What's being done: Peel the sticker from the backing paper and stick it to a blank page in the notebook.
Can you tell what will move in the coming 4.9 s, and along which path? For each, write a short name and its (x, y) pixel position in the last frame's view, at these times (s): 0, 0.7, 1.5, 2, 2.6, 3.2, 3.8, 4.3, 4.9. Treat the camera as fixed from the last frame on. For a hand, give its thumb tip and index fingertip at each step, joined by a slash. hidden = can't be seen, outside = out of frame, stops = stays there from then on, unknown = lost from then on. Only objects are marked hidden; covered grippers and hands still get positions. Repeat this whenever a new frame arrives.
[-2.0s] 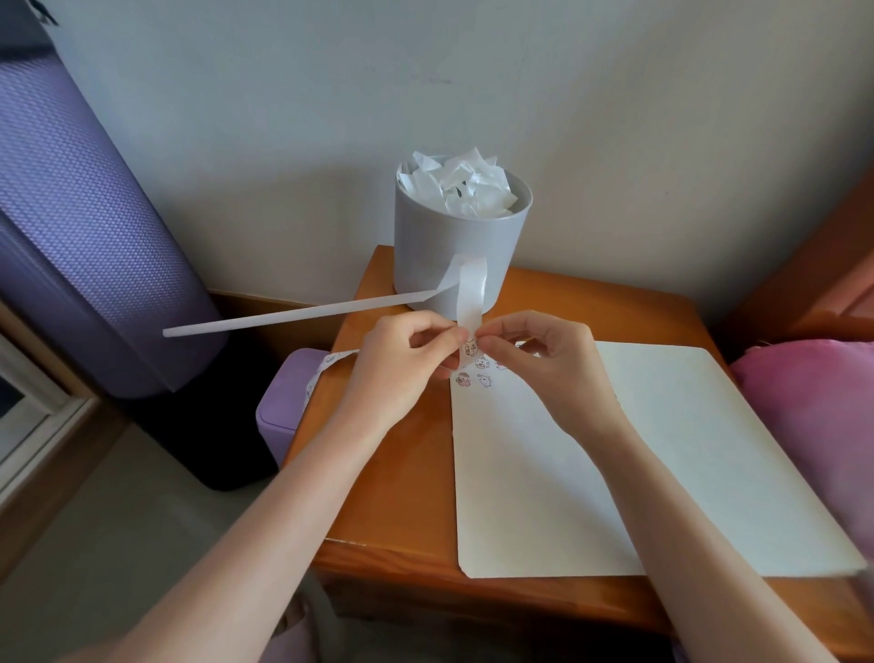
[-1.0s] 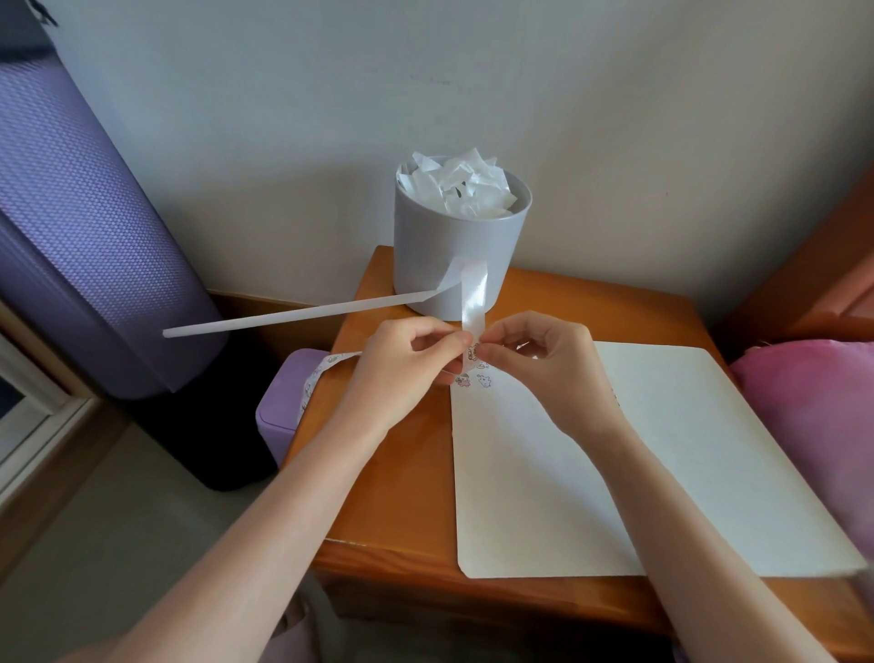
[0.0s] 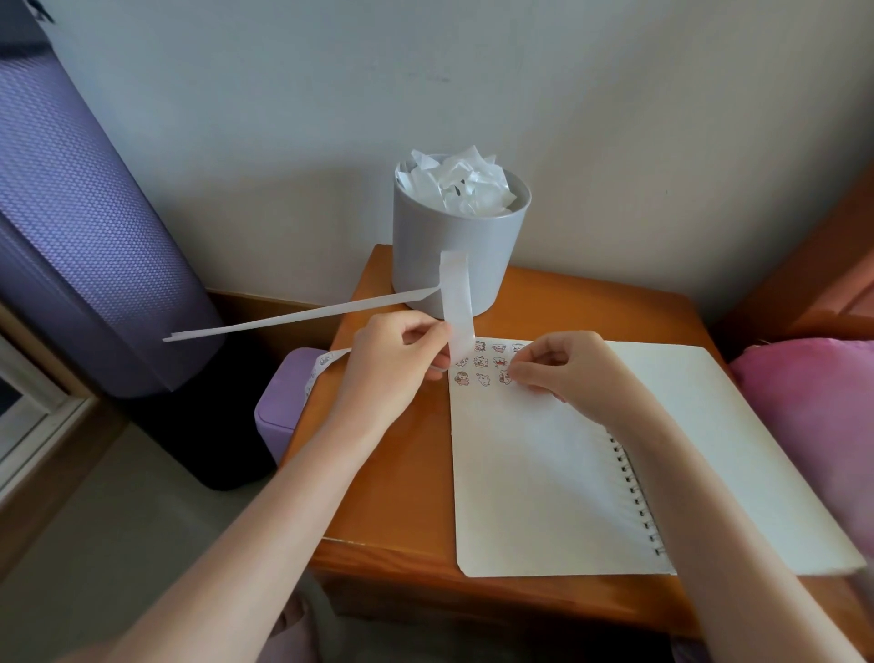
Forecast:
long white sticker backing strip: (459, 320) (459, 320) (465, 320) (465, 319) (472, 317) (477, 317) (465, 317) stops
small cartoon sticker: hidden hidden hidden hidden (476, 348) (478, 352) (483, 342) (529, 375) (524, 380)
left hand: (446, 317)/(450, 321) (447, 315)/(451, 318) (450, 318)/(457, 320) (452, 310)/(458, 317) (469, 324)/(473, 325) (472, 326)/(477, 327) (454, 320)/(458, 323) stops
right hand: (510, 368)/(512, 370) (504, 374)/(507, 375) (502, 366)/(511, 361) (473, 353)/(473, 332) (485, 343)/(480, 335) (482, 348)/(483, 343) (488, 338)/(490, 338) (531, 363)/(536, 367) (524, 371)/(528, 373)

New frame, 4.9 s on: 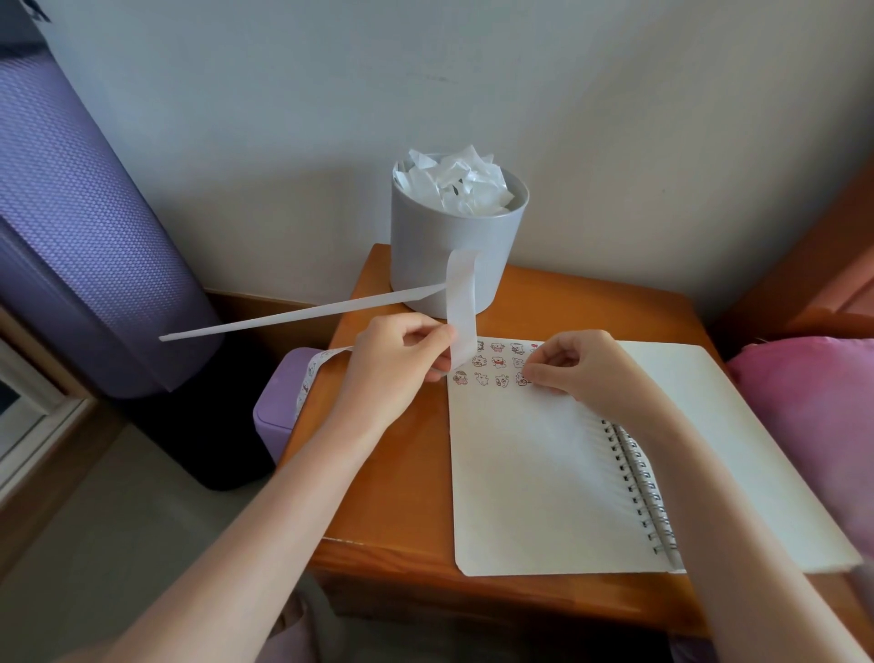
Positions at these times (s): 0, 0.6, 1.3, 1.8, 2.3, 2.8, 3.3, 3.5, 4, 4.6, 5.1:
small cartoon sticker: hidden hidden hidden (473, 359) (478, 352) (480, 347) (479, 353) (481, 357) (540, 365) (545, 380) (544, 381)
left hand: (449, 321)/(453, 325) (450, 320)/(452, 323) (454, 320)/(461, 324) (451, 310)/(459, 311) (457, 309)/(468, 316) (472, 315)/(480, 326) (474, 328)/(478, 329) (475, 332)/(479, 333) (467, 330)/(471, 331) stops
right hand: (523, 370)/(526, 372) (520, 376)/(526, 374) (522, 349)/(525, 350) (481, 350)/(488, 330) (480, 348)/(485, 336) (487, 341)/(484, 334) (485, 347)/(484, 344) (485, 348)/(486, 346) (537, 359)/(541, 361) (544, 375)/(545, 376) (541, 378)/(545, 375)

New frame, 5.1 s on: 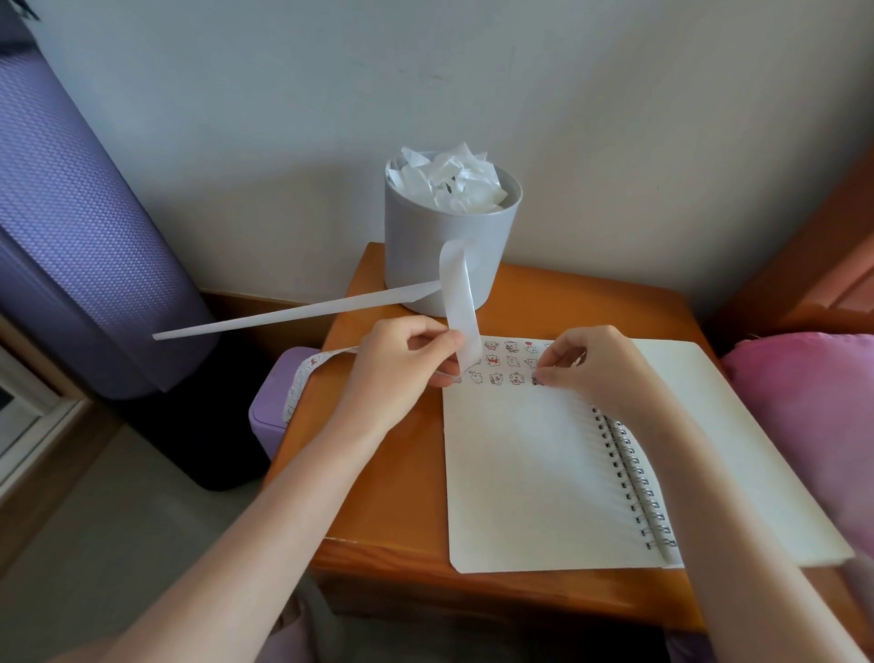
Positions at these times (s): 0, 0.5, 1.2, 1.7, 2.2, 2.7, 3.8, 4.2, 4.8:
long white sticker backing strip: (460, 313) (463, 313) (460, 306) (472, 305) (476, 305) (478, 305) (470, 308) stops
small cartoon sticker: hidden hidden (477, 360) (479, 345) (478, 349) (476, 352) (558, 371) (560, 377) (557, 379)
right hand: (535, 376)/(540, 373) (535, 366)/(542, 356) (479, 351)/(487, 331) (487, 338)/(481, 331) (484, 344)/(484, 337) (484, 347)/(484, 342) (554, 365)/(558, 368) (558, 369)/(561, 373) (554, 375)/(559, 373)

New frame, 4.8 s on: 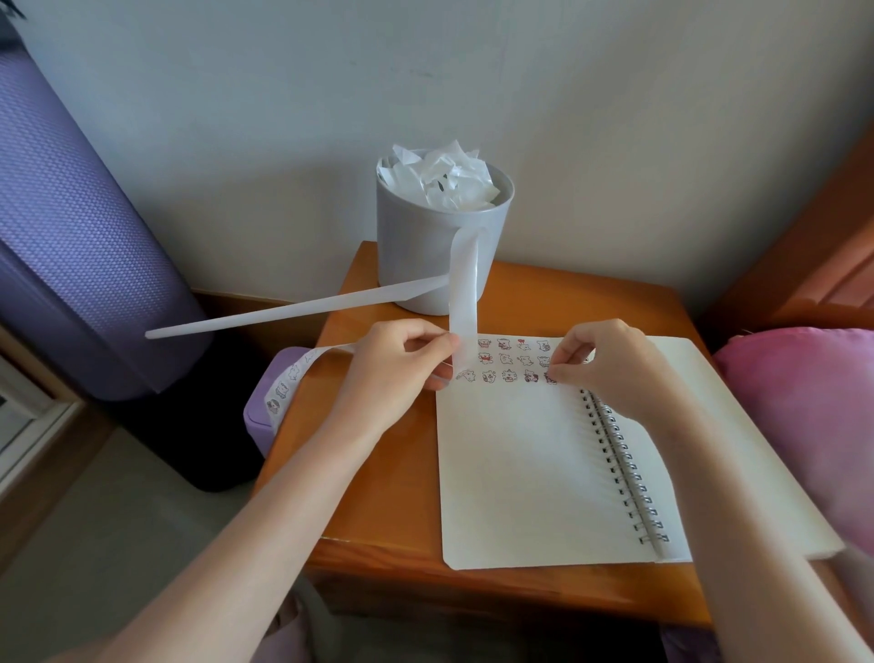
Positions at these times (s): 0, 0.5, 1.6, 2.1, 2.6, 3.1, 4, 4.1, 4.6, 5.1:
long white sticker backing strip: (463, 306) (463, 306) (464, 298) (465, 300) (459, 300) (445, 303) stops
small cartoon sticker: hidden hidden (464, 348) (461, 348) (456, 352) (452, 382) (451, 393) stops
left hand: (457, 328)/(461, 333) (456, 327)/(463, 332) (448, 306)/(452, 323) (456, 328)/(460, 322) (448, 325)/(453, 327) (434, 315)/(438, 317) stops
right hand: (547, 372)/(552, 370) (541, 360)/(562, 353) (471, 341)/(470, 332) (466, 342)/(468, 336) (459, 343)/(464, 343) (450, 372)/(454, 375) (450, 378)/(453, 386) (449, 378)/(452, 386) (451, 381)/(453, 386) (455, 379)/(467, 369)

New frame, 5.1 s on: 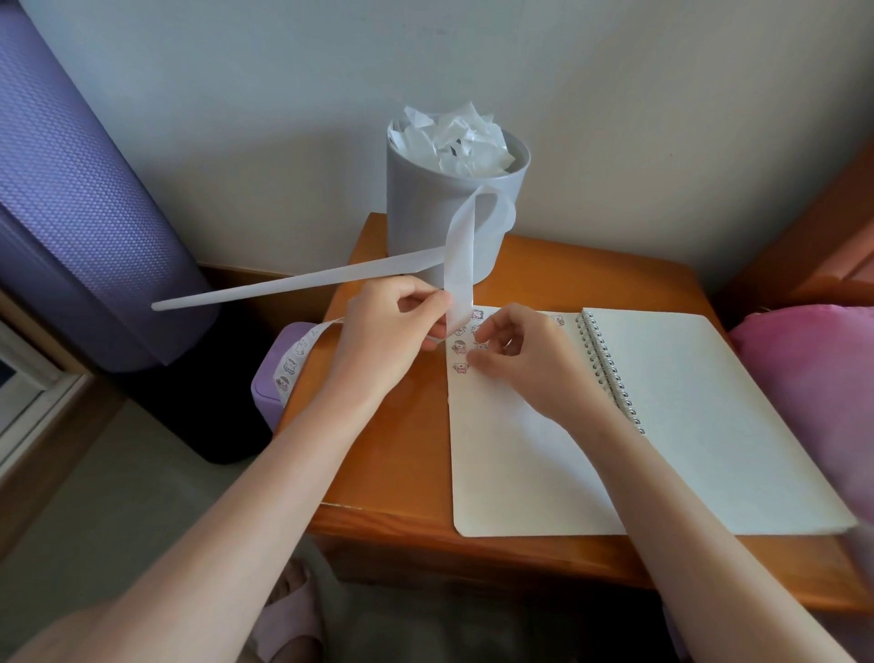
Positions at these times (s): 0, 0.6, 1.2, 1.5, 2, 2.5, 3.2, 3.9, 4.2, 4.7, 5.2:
long white sticker backing strip: (459, 278) (460, 278) (457, 273) (468, 270) (461, 276) (464, 291) (465, 291) (456, 295) stops
small cartoon sticker: hidden hidden (467, 327) (472, 319) (468, 316) (468, 318) (466, 322) (485, 362) stops
right hand: (466, 352)/(478, 342) (473, 339)/(478, 334) (465, 318)/(480, 294) (472, 311)/(477, 301) (472, 314)/(475, 300) (473, 315)/(473, 304) (468, 318)/(472, 313) (483, 351)/(487, 354) (484, 355)/(485, 359) (483, 358)/(485, 360) (481, 364)/(488, 354)

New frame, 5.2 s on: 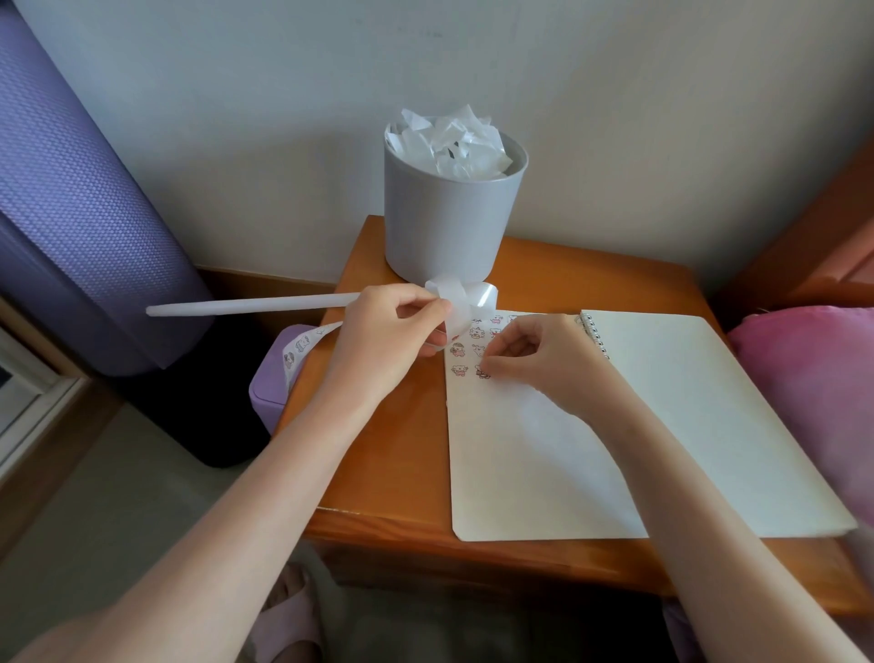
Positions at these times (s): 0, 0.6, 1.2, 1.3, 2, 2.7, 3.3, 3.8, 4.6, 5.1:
small cartoon sticker: hidden hidden (467, 329) (468, 327) (470, 329) (469, 327) (469, 333) (494, 334) (504, 372) (504, 374)
left hand: (443, 293)/(445, 287) (450, 297)/(456, 295) (446, 282)/(450, 290) (446, 280)/(455, 299) (461, 299)/(468, 303) (462, 297)/(468, 302) (465, 301)/(471, 306) (454, 299)/(463, 303) stops
right hand: (480, 366)/(487, 357) (493, 350)/(496, 347) (473, 326)/(481, 313) (476, 324)/(478, 312) (475, 324)/(475, 317) (476, 323)/(473, 315) (474, 328)/(476, 323) (498, 327)/(501, 329) (503, 361)/(509, 365) (501, 366)/(507, 365)

